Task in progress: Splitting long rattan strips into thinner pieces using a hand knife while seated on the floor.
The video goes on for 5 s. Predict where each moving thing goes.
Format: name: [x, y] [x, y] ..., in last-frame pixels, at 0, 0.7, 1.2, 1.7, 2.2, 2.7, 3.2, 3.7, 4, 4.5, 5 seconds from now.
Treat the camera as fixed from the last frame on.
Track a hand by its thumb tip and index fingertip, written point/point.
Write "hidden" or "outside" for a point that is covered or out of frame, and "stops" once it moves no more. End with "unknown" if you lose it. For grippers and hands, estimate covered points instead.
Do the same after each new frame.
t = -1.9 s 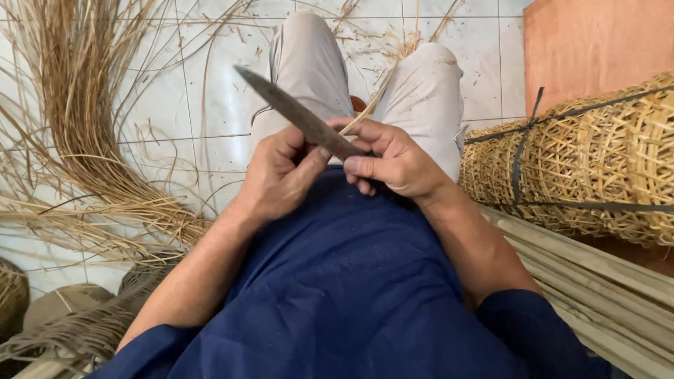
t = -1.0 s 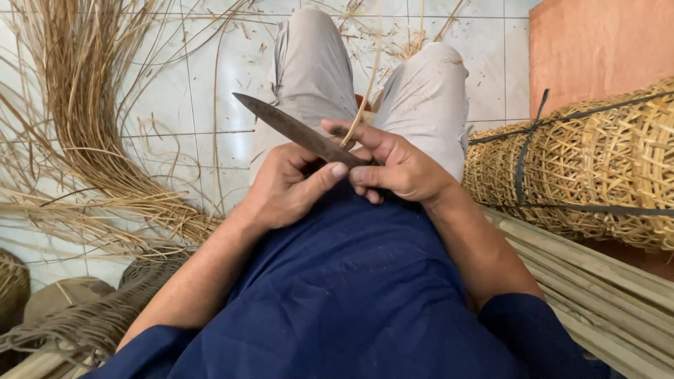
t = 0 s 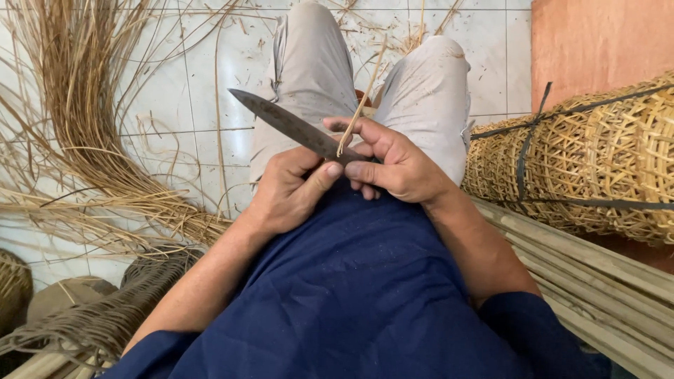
knife with black handle: [322, 144] [313, 155] [314, 155] [308, 176] [358, 127] [337, 168] [387, 138] [612, 76] [476, 119] [353, 121] [366, 127]
long thin rattan strip: [361, 105] [357, 117] [356, 116] [355, 124] [329, 134] [353, 128] [359, 170] [269, 158] [322, 90] [361, 117] [374, 117]
left hand: [342, 161]/[345, 174] [322, 167]/[332, 180] [322, 168]/[335, 173] [312, 188]/[319, 209] [306, 181]/[320, 149] [330, 191]/[335, 188] [324, 182]/[336, 180] [257, 165]/[263, 165] [289, 146]/[299, 140] [307, 169]/[322, 168] [288, 198]/[303, 196]
right hand: [345, 169]/[325, 122] [336, 177]/[319, 141] [337, 178]/[314, 140] [334, 192]/[317, 154] [354, 172]/[364, 142] [344, 179]/[366, 173] [380, 184]/[386, 179] [667, 38]/[641, 45] [460, 119]/[453, 74] [369, 154]/[355, 111] [383, 155]/[370, 112]

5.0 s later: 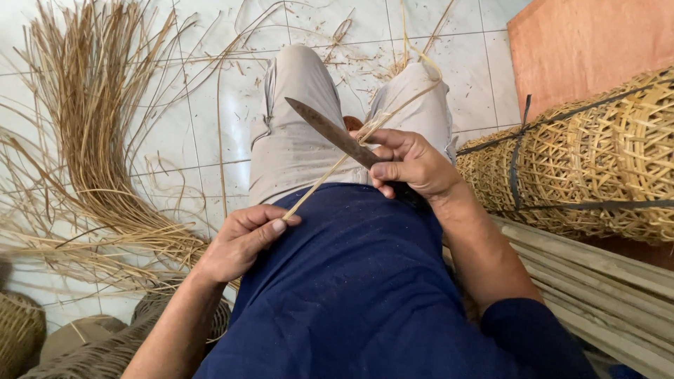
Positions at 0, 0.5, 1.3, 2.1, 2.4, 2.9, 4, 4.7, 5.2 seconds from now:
knife with black handle: [354, 149] [351, 145] [388, 132] [330, 154] [530, 42] [373, 138] [375, 120] [407, 102] [410, 109]
long thin rattan strip: [360, 140] [360, 126] [308, 113] [345, 126] [298, 128] [368, 122] [360, 128] [384, 109] [387, 113]
left hand: [285, 221]/[300, 218] [288, 219]/[295, 204] [280, 161]/[295, 164] [312, 175]/[326, 178] [279, 173]/[294, 175] [327, 165]/[339, 165] [304, 185]/[307, 191] [305, 170]/[304, 181] [299, 192]/[306, 200]
right hand: [371, 175]/[356, 136] [359, 165]/[346, 129] [392, 151]/[382, 114] [348, 169]/[330, 138] [533, 34]/[548, 6] [374, 146]/[360, 125] [382, 143]/[370, 112] [410, 121]/[391, 91] [415, 118]/[401, 83]

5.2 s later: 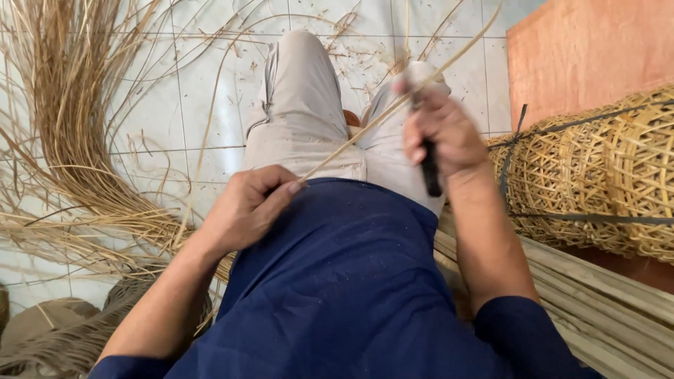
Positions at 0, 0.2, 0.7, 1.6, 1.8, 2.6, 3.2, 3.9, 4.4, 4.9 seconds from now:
knife with black handle: [415, 105] [442, 94] [437, 97] [385, 123] [494, 82] [414, 105] [381, 140] [361, 140] [492, 81] [454, 86]
long thin rattan strip: [392, 107] [371, 91] [411, 96] [394, 110] [415, 102] [425, 98] [397, 115] [378, 139] [324, 98] [418, 104]
left hand: [296, 184]/[302, 192] [276, 180]/[283, 191] [300, 170]/[298, 179] [316, 179]/[318, 189] [288, 197]/[288, 213] [272, 142]/[276, 141] [324, 166]/[320, 189] [335, 175]/[326, 187] [142, 157]/[127, 112] [335, 162]/[329, 116]
right hand: [420, 115]/[408, 78] [441, 102]/[425, 60] [435, 112]/[414, 74] [389, 145]/[374, 110] [488, 75]/[486, 36] [417, 130]/[401, 96] [389, 148]/[369, 115] [370, 161]/[348, 139] [491, 94]/[471, 74] [456, 100]/[438, 89]

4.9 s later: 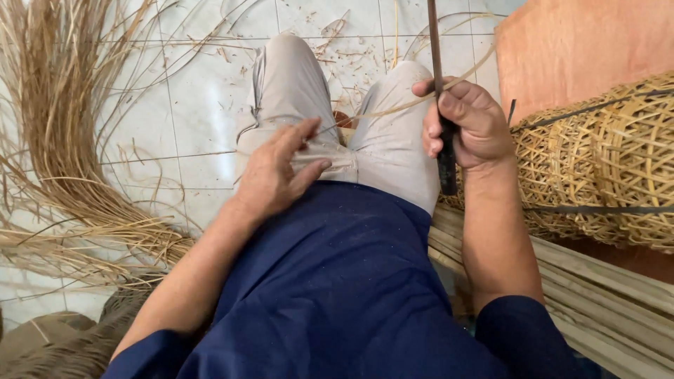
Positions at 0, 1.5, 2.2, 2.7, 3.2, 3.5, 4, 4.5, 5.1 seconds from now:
knife with black handle: [439, 86] [407, 115] [340, 164] [337, 161] [328, 175] [337, 158] [343, 165] [340, 159] [343, 153]
long thin rattan strip: [405, 105] [382, 111] [349, 140] [369, 123] [366, 124] [363, 120] [361, 119] [363, 117] [370, 118]
left hand: [325, 165]/[318, 120] [294, 166]/[298, 167] [322, 163]/[322, 162] [320, 164]/[321, 168] [324, 172]/[325, 181] [310, 182]/[313, 189] [308, 174]/[311, 177] [306, 168]/[310, 171] [316, 174]/[318, 180]
right hand: [442, 100]/[424, 89] [404, 124]/[383, 116] [351, 181]/[327, 148] [346, 178]/[326, 146] [339, 194]/[318, 156] [349, 182]/[329, 140] [355, 186]/[332, 147] [351, 173]/[325, 139] [358, 170]/[337, 134]

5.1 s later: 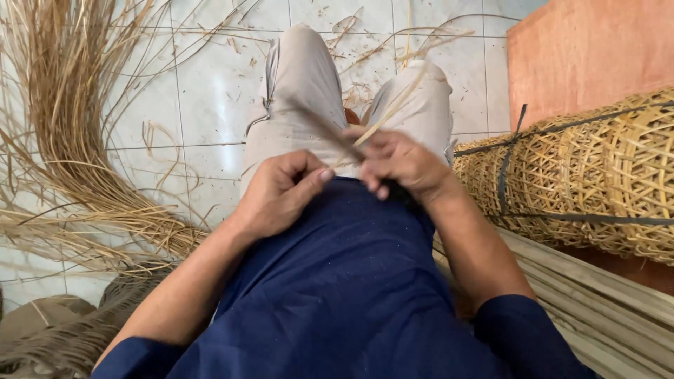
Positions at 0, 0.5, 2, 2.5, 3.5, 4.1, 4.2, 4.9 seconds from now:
knife with black handle: [354, 152] [363, 142] [353, 154] [336, 155] [375, 138] [339, 158] [359, 138] [394, 133]
long thin rattan strip: [384, 118] [380, 119] [385, 124] [372, 125] [356, 120] [379, 119] [380, 119] [364, 119]
left hand: [327, 171]/[328, 178] [328, 163]/[330, 165] [333, 160]/[334, 165] [327, 158]/[328, 163] [303, 161]/[304, 167] [323, 159]/[320, 164] [322, 165]/[322, 168] [292, 181]/[293, 183]
right hand: [369, 169]/[349, 131] [371, 161]/[351, 130] [363, 172]/[341, 135] [351, 171]/[331, 135] [381, 152]/[356, 115] [351, 176]/[329, 143] [370, 158]/[352, 122] [392, 146]/[369, 118]

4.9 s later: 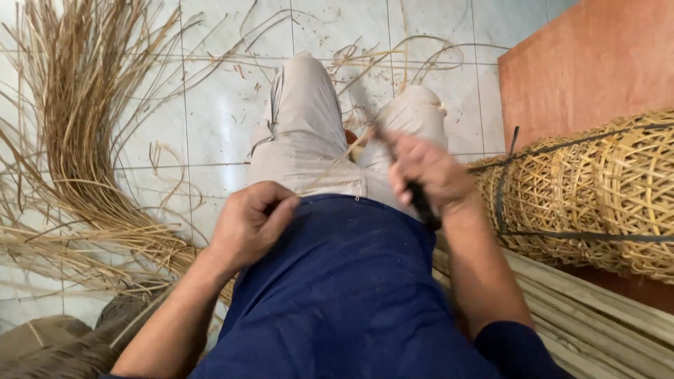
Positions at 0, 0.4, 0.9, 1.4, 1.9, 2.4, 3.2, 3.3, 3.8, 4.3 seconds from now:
knife with black handle: [392, 153] [402, 148] [450, 126] [428, 124] [393, 154] [385, 158] [375, 158] [338, 182] [442, 118] [382, 156]
long thin rattan strip: [363, 139] [383, 142] [387, 135] [397, 132] [391, 139] [394, 140] [392, 130] stops
left hand: [295, 198]/[296, 200] [304, 200]/[304, 202] [280, 206]/[281, 207] [299, 193]/[301, 197] [318, 197]/[316, 200] [317, 196]/[317, 198] [312, 190]/[314, 193] [323, 186]/[322, 190] [282, 226]/[281, 233] [298, 215]/[300, 217]
right hand: [390, 164]/[367, 138] [406, 165]/[384, 139] [447, 131]/[428, 102] [427, 142]/[415, 103] [383, 156]/[376, 170] [385, 165]/[367, 135] [382, 169]/[363, 144] [348, 198]/[327, 165] [439, 118]/[431, 90] [388, 164]/[374, 134]

